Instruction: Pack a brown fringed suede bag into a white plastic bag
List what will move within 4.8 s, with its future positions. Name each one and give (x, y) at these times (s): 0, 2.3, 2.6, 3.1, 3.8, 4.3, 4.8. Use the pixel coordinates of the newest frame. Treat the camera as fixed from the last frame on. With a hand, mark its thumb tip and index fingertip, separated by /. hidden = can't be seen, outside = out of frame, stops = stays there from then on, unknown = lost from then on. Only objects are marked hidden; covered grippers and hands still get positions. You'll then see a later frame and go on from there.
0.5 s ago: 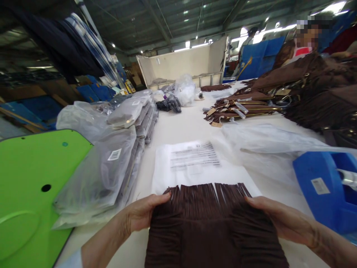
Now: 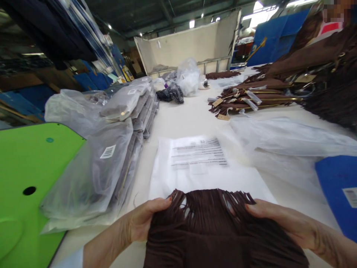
brown fringed suede bag: (216, 235) (218, 244) stops
white plastic bags with printed text: (204, 170) (204, 170) (208, 175) (204, 161) (202, 161) stops
left hand: (172, 202)/(185, 211) (151, 188)/(148, 189) (170, 184)/(164, 178) (167, 162)/(160, 152) (179, 191)/(178, 173) (177, 185)/(181, 177) (173, 180)/(174, 183)
right hand: (243, 207)/(228, 212) (258, 192)/(267, 191) (246, 185)/(252, 189) (241, 168)/(252, 168) (223, 190)/(219, 181) (221, 188)/(224, 185) (225, 197)/(220, 188)

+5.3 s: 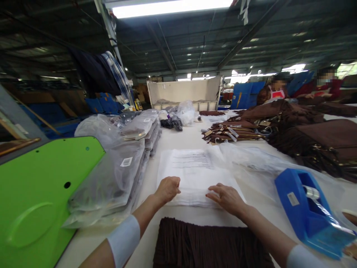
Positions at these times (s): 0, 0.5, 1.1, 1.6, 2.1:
left hand: (179, 190)/(176, 190) (178, 187)/(175, 191) (180, 188)/(178, 192) (162, 191)/(165, 193) (159, 187)/(159, 192)
right hand: (207, 195)/(208, 190) (205, 193)/(207, 192) (193, 192)/(206, 192) (244, 191)/(239, 196) (246, 193)/(250, 195)

